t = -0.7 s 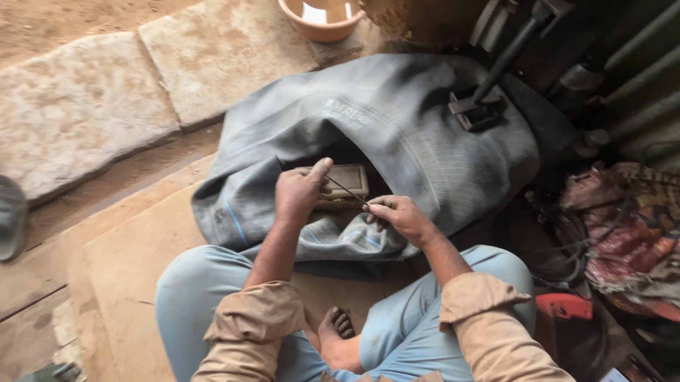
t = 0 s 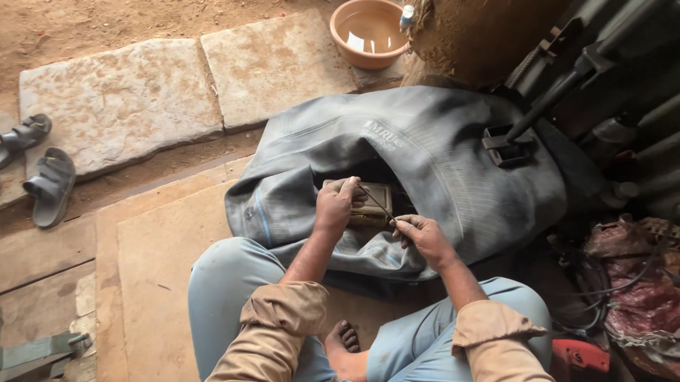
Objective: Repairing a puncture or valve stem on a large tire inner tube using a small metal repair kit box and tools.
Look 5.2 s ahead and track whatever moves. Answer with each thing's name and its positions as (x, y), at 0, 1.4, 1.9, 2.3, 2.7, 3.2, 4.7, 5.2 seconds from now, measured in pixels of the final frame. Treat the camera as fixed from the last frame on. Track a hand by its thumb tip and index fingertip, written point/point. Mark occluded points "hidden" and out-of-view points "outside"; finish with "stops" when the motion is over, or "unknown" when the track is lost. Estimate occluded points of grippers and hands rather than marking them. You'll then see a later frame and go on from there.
metal valve stem: (398, 227) (399, 231) (402, 230) (402, 228) (401, 229) (402, 230) (409, 233) (411, 233)
left hand: (356, 178)/(365, 184) (352, 175)/(362, 182) (345, 174)/(351, 182) (351, 174)/(355, 181) (352, 176)/(355, 184) (354, 180)/(359, 187) (387, 204)/(392, 207) (388, 206)/(393, 204)
right hand: (399, 223)/(392, 225) (399, 225)/(391, 227) (407, 218)/(400, 215) (408, 219)/(402, 214) (406, 222)/(400, 218) (405, 222)/(399, 219) (353, 188)/(366, 182) (350, 200)/(362, 188)

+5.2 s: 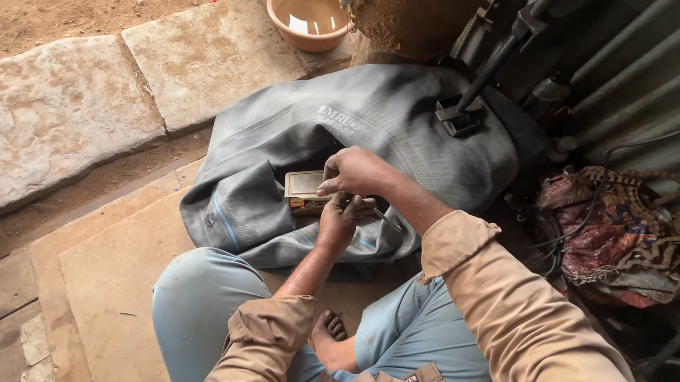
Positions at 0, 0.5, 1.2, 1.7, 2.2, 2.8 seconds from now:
thin metal rod tool: hidden hidden (305, 169) (303, 215) hidden hidden
metal valve stem: (385, 219) (385, 219) (372, 206) (385, 217) (384, 221) (382, 221)
left hand: (358, 195)/(364, 192) (358, 195)/(363, 193) (318, 172)/(322, 178) (315, 221)/(320, 223) (319, 222)/(319, 219) (293, 212)/(297, 209)
right hand: (320, 196)/(331, 181) (322, 189)/(330, 183) (370, 208)/(369, 203) (374, 198)/(379, 224) (369, 206)/(376, 229) (368, 207)/(375, 231)

